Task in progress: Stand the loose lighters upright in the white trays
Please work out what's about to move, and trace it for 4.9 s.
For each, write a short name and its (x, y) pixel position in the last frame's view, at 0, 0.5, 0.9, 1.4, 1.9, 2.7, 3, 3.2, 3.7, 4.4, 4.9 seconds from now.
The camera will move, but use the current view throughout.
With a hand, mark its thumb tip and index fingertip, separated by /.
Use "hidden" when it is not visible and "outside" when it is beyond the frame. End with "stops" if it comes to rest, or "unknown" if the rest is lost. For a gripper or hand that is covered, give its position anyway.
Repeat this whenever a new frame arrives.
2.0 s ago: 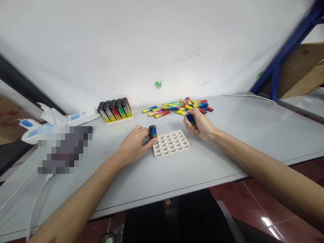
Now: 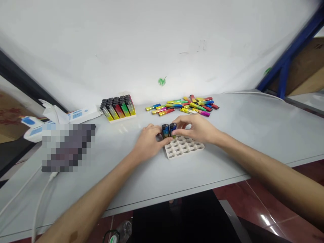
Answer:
white slotted tray: (183, 145) (176, 144) (172, 145) (172, 145) (172, 145) (172, 145) (172, 145) (176, 148) (178, 149) (170, 144) (169, 143)
blue and yellow lighter: (173, 130) (164, 131) stops
silver and yellow lighter: hidden (196, 112) (200, 113) (200, 105) (200, 114) (200, 115) (192, 117) (183, 124) (176, 133) (170, 128) (170, 128)
blue and yellow lighter: (177, 107) (177, 107) (177, 107) (177, 107) (177, 107) (177, 107) (177, 107) (177, 107) (177, 107) (181, 112) (200, 112)
left hand: (172, 138)/(168, 139) (165, 137)/(158, 138) (161, 137)/(154, 139) (161, 137)/(154, 139) (161, 137)/(152, 140) (163, 138)/(156, 136) (164, 138)/(156, 138) (167, 140)/(159, 140) (169, 141)/(160, 143) (163, 137)/(151, 141) (160, 136)/(149, 142)
right hand: (172, 134)/(173, 131) (191, 116)/(193, 112) (197, 116)/(199, 117) (195, 104)/(198, 109) (195, 108)/(202, 118) (194, 105)/(200, 118) (187, 110)/(188, 120) (181, 122)/(182, 123) (174, 134)/(176, 132) (187, 117)/(186, 113) (195, 98)/(196, 104)

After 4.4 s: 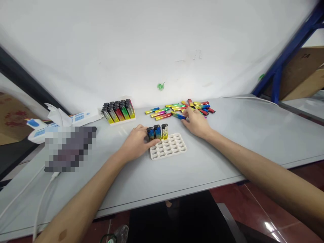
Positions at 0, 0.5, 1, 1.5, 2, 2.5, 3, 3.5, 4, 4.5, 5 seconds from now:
blue and yellow lighter: (179, 116) (196, 116) (194, 117) (193, 118) (193, 118) (181, 124) (173, 130) stops
right hand: (184, 120)/(183, 116) (191, 103)/(192, 108) (191, 109)/(193, 120) (190, 108)/(192, 121) (190, 109)/(191, 122) (179, 120)/(180, 125) (172, 132)/(174, 131) (202, 119)/(206, 120) (196, 105)/(199, 108) (192, 108)/(190, 110) (193, 103)/(190, 113)

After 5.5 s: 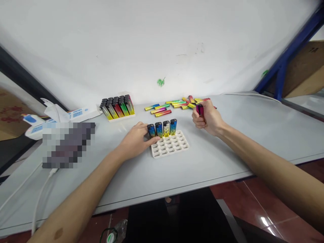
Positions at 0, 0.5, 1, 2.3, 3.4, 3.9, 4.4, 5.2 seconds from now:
magenta and yellow lighter: (200, 111) (199, 111) (198, 111) (181, 125) stops
green and yellow lighter: (196, 107) (196, 107) (196, 107) (196, 107) (198, 111) (200, 107) (206, 107) (205, 108)
left hand: (160, 137)/(148, 141) (160, 137)/(149, 141) (160, 137)/(148, 142) (159, 138)/(149, 141) (145, 125)/(145, 123) (145, 130)/(145, 127) (146, 131)/(145, 125) (147, 132)/(145, 128)
right hand: (198, 100)/(200, 114) (197, 99)/(199, 115) (196, 99)/(196, 114) (178, 131)/(181, 129) (198, 114)/(200, 114) (192, 104)/(195, 110) (204, 92)/(206, 110) (202, 99)/(207, 111)

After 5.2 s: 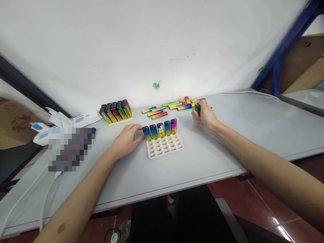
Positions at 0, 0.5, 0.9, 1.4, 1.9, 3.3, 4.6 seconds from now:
green and yellow lighter: (197, 109) (194, 114) (193, 112) (192, 113) (188, 116) (149, 137) (143, 135)
left hand: (144, 134)/(143, 130) (144, 134)/(144, 130) (144, 134)/(144, 130) (144, 134)/(144, 130) (144, 135)/(144, 130) (157, 146)/(155, 140) (154, 141)/(142, 142)
right hand: (195, 100)/(200, 112) (191, 97)/(193, 115) (190, 100)/(197, 115) (188, 104)/(196, 116) (187, 103)/(189, 121) (154, 141)/(162, 137) (191, 104)/(192, 109)

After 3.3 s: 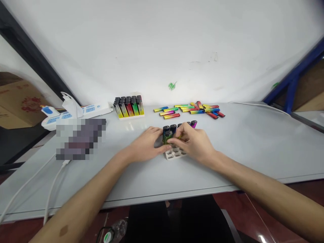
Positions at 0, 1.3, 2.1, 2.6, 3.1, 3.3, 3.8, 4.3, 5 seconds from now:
red and yellow lighter: (212, 115) (203, 116) (201, 124) (168, 113) (150, 113) (148, 112) (147, 114) (147, 114) (150, 100)
left hand: (172, 146)/(168, 140) (167, 140)/(155, 140) (169, 138)/(160, 135) (170, 110)/(170, 119) (148, 99)/(153, 113) (147, 101)/(150, 116) (147, 102)/(150, 117) (147, 104)/(147, 115) (151, 93)/(150, 95)
right hand: (169, 141)/(178, 138) (207, 108)/(207, 113) (201, 114)/(198, 113) (171, 113)/(170, 108) (183, 111)/(182, 114) (184, 112)/(183, 116) (183, 114)/(183, 120) (181, 115)/(181, 121) (180, 117)/(180, 121)

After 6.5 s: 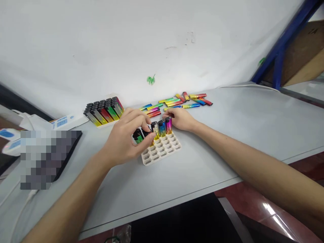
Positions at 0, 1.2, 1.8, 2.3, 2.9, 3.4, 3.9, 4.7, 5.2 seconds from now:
red and yellow lighter: (153, 114) (132, 120) (124, 120) (124, 120) (127, 122) (128, 121) (139, 124) (157, 130) (157, 131)
left hand: (153, 133)/(148, 135) (136, 121)/(136, 122) (123, 104)/(129, 122) (124, 110)/(126, 120) (125, 109)/(129, 124) (129, 110)/(131, 120) unknown

